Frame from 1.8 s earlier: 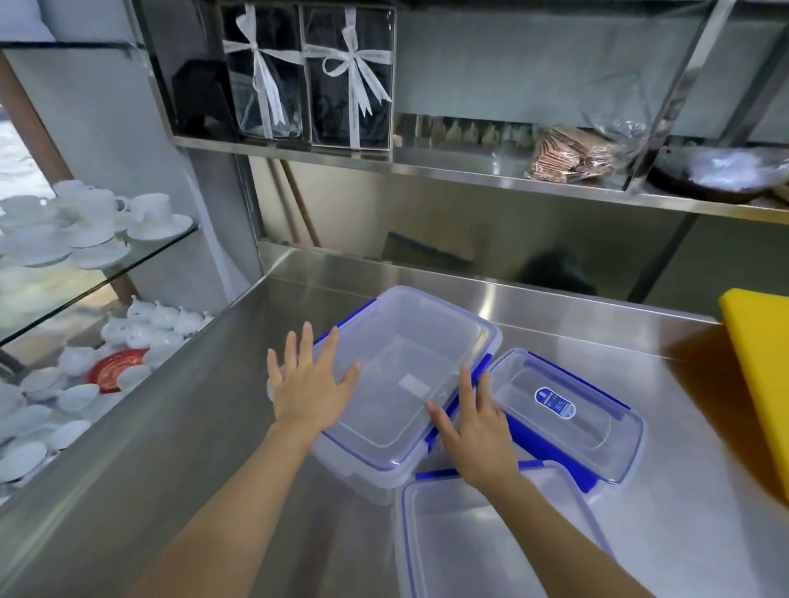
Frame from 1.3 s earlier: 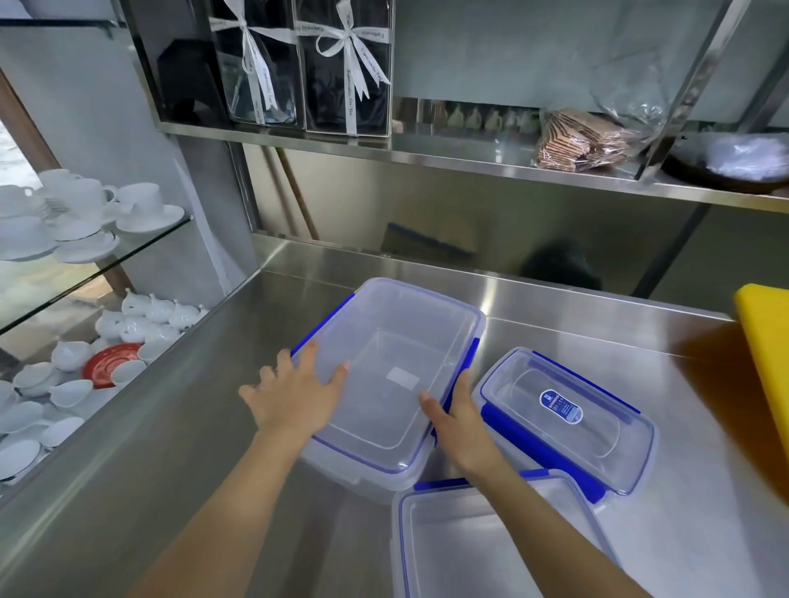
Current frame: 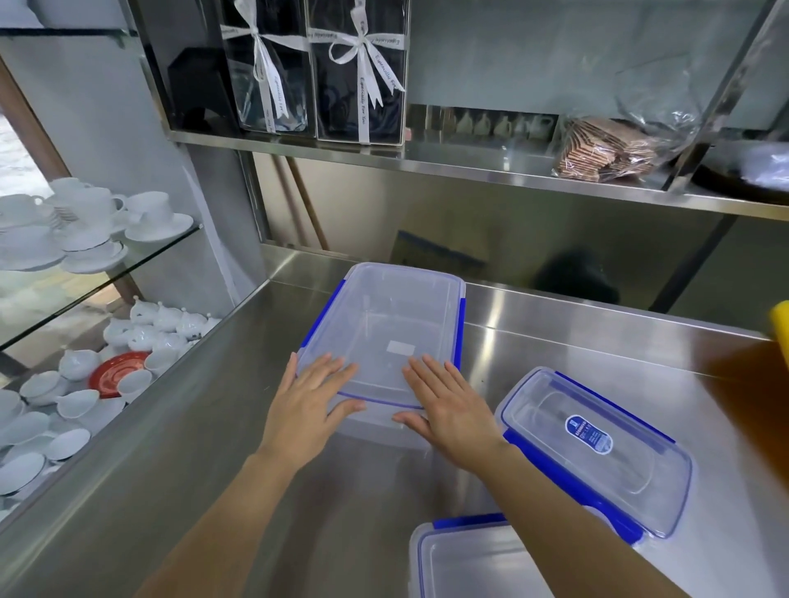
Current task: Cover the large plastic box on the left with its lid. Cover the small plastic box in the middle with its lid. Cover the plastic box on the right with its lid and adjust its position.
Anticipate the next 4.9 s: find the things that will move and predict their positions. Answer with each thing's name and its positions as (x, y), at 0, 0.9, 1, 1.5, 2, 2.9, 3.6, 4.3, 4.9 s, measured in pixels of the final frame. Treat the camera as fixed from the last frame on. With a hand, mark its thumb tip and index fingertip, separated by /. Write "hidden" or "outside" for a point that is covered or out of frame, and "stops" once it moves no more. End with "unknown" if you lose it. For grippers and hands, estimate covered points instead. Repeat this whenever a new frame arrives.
small clear plastic box with blue label: (592, 449) (576, 444) (575, 443) (565, 421) (556, 418) (537, 359) stops
medium clear plastic box with blue clips: (493, 565) (493, 565) (493, 565) (493, 565) (493, 565) (493, 565) (482, 593) (509, 553) (548, 564)
left hand: (364, 392)/(351, 377) (553, 446)/(541, 460) (564, 460)/(551, 476) (600, 449)/(563, 430) (565, 460)/(545, 430) (531, 426)/(520, 357) (518, 527)/(495, 476) (480, 537)/(477, 539) outside/(508, 523)
right hand: (401, 401)/(416, 382) (575, 425)/(598, 380) (579, 432)/(607, 396) (578, 418)/(618, 407) (571, 461)/(573, 418) (555, 384)/(554, 378) (597, 500)/(607, 474) (619, 585)/(619, 554) outside/(631, 584)

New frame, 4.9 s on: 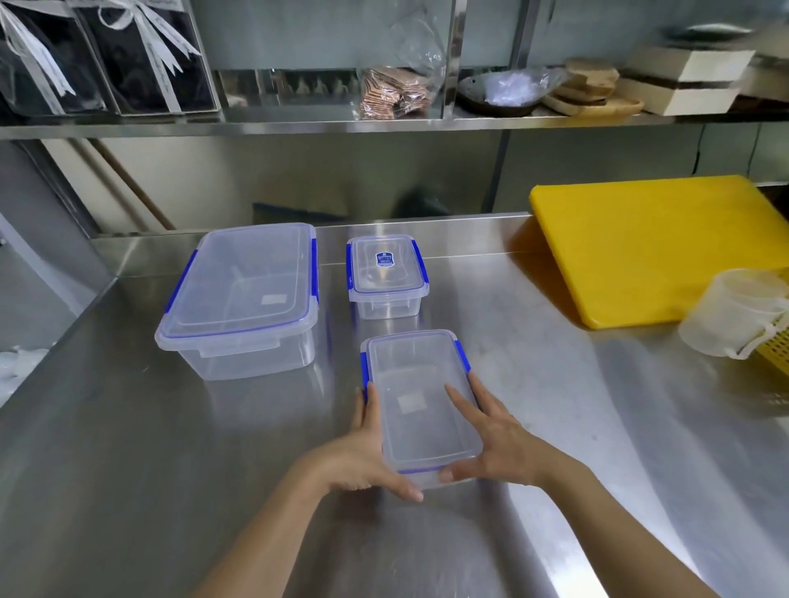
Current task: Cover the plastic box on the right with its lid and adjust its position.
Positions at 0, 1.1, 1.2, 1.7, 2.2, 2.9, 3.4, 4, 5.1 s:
small clear plastic box with blue label: (386, 274) (386, 274) (386, 274) (386, 274) (386, 274) (386, 274) (387, 271) (410, 268) (404, 259)
medium clear plastic box with blue clips: (419, 404) (471, 280) (466, 275) (497, 253) (463, 250) (525, 263) stops
left hand: (424, 492)/(370, 373) (475, 302)/(459, 274) (479, 297)/(455, 269) (513, 275)/(486, 254) (480, 273)/(455, 252) (390, 275)/(360, 261) (386, 290)/(363, 273) (408, 300)/(384, 273) (223, 294)/(191, 288)
right hand: (437, 472)/(447, 374) (491, 300)/(498, 265) (487, 293)/(494, 259) (532, 255)/(526, 237) (493, 265)/(501, 234) (455, 294)/(453, 266) (410, 311)/(409, 276) (433, 311)/(435, 275) (288, 302)/(307, 275)

